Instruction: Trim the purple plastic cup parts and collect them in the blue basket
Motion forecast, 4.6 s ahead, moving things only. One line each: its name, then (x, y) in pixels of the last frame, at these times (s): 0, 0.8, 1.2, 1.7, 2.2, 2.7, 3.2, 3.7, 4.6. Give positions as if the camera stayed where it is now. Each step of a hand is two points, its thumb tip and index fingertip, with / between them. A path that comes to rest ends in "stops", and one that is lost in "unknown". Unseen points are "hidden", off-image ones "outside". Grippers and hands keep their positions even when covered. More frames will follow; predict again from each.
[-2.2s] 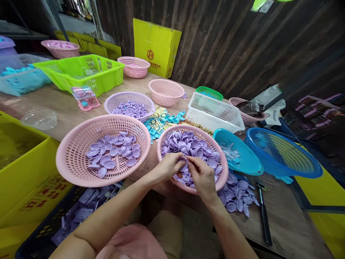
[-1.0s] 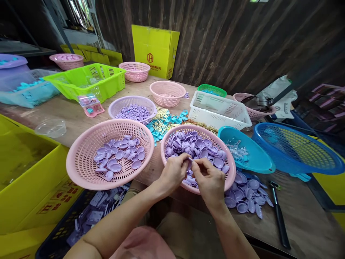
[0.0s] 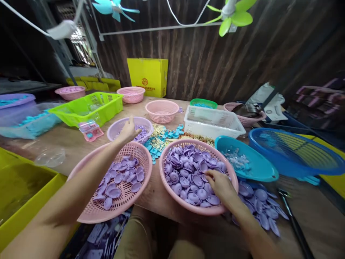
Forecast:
purple plastic cup part: hidden hidden (194, 168) (195, 174) (190, 182) (188, 184) (175, 176) hidden hidden
left hand: (143, 132)/(139, 122) (194, 177)/(192, 177) (190, 175)/(194, 176) (193, 179)/(200, 179) (188, 184)/(194, 181) (186, 184)/(191, 185) (166, 175)/(170, 174) (159, 166)/(160, 153) (166, 165)/(169, 164)
right hand: (207, 176)/(203, 176) (206, 177)/(203, 177) (210, 177)/(206, 176) (207, 179)/(201, 175) (197, 183)/(195, 183) (192, 185)/(190, 188) (193, 179)/(189, 179) (203, 177)/(200, 179) (185, 178)/(185, 177)

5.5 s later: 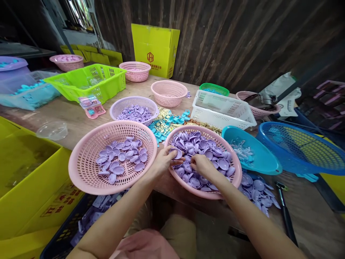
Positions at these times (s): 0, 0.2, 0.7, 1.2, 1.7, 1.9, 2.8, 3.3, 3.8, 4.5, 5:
purple plastic cup part: (177, 153) (177, 154) (173, 153) (184, 165) (189, 172) (187, 167) (185, 164) (179, 162) hidden hidden hidden
left hand: (181, 150)/(179, 154) (180, 150)/(178, 154) (177, 151)/(175, 153) (190, 164)/(188, 166) (187, 169)/(189, 175) (185, 165)/(190, 169) (183, 165)/(185, 167) (174, 163)/(177, 163) (141, 149)/(140, 137) (166, 146)/(170, 139) (169, 144)/(169, 138)
right hand: (193, 163)/(192, 163) (191, 163)/(189, 162) (192, 163)/(189, 163) (187, 163)/(186, 165) (190, 168)/(192, 171) (194, 166)/(196, 171) (189, 166)/(187, 173) (182, 163)/(181, 170) (174, 163)/(170, 163) (175, 158)/(171, 156) (173, 153)/(172, 153)

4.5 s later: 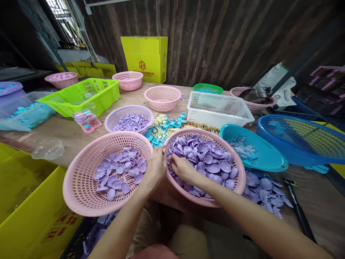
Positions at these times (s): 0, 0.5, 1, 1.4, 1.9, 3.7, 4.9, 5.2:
left hand: (164, 154)/(167, 146) (167, 152)/(166, 145) (170, 150)/(174, 152) (172, 160)/(173, 162) (178, 163)/(179, 165) unknown
right hand: (175, 165)/(170, 163) (172, 160)/(172, 160) (181, 154)/(177, 156) (175, 169)/(174, 173) (206, 164)/(208, 170) (218, 169)/(224, 171) (219, 178)/(215, 174) (213, 178)/(212, 177)

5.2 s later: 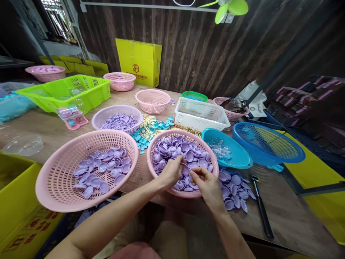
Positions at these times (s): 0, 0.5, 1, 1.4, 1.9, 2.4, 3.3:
purple plastic cup part: (183, 164) (179, 171) (178, 167) (177, 168) (165, 168) hidden hidden
left hand: (181, 165)/(186, 165) (178, 176)/(182, 176) (178, 170)/(181, 176) (176, 171)/(178, 173) (157, 167)/(160, 168) (133, 156)/(131, 145) (159, 154)/(163, 158)
right hand: (190, 172)/(190, 172) (182, 173)/(179, 175) (182, 171)/(181, 172) (181, 171)/(180, 175) (172, 169)/(170, 170) (160, 168)/(157, 170) (161, 162)/(158, 162)

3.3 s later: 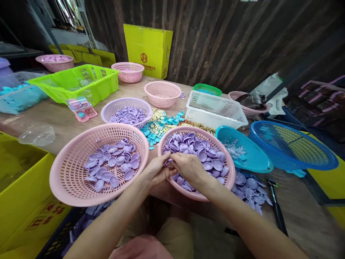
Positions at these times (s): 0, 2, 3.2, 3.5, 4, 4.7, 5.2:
small purple plastic bits: (168, 163) (151, 163) hidden hidden hidden hidden hidden
purple plastic cup part: hidden hidden hidden hidden hidden (196, 170) (187, 172)
left hand: (171, 152)/(175, 157) (154, 154)/(154, 152) unknown
right hand: (172, 161)/(169, 160) (165, 148)/(165, 149) (207, 177)/(199, 180) (205, 178)/(199, 180) (209, 179)/(204, 179) (204, 169)/(201, 169) (188, 168)/(184, 169)

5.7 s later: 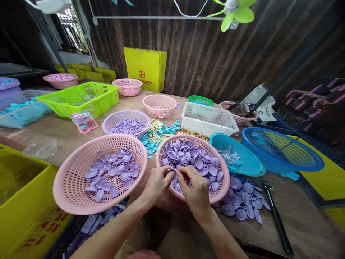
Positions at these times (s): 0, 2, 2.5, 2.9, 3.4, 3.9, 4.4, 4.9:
purple plastic cup part: hidden hidden hidden hidden hidden hidden (179, 167) (169, 169)
left hand: (174, 172)/(176, 178) (138, 118)/(138, 118) (130, 143)/(125, 147) (124, 174)/(129, 168) (135, 183)/(141, 173) (180, 177)/(182, 179) (182, 167)/(177, 167) (170, 163)/(171, 164)

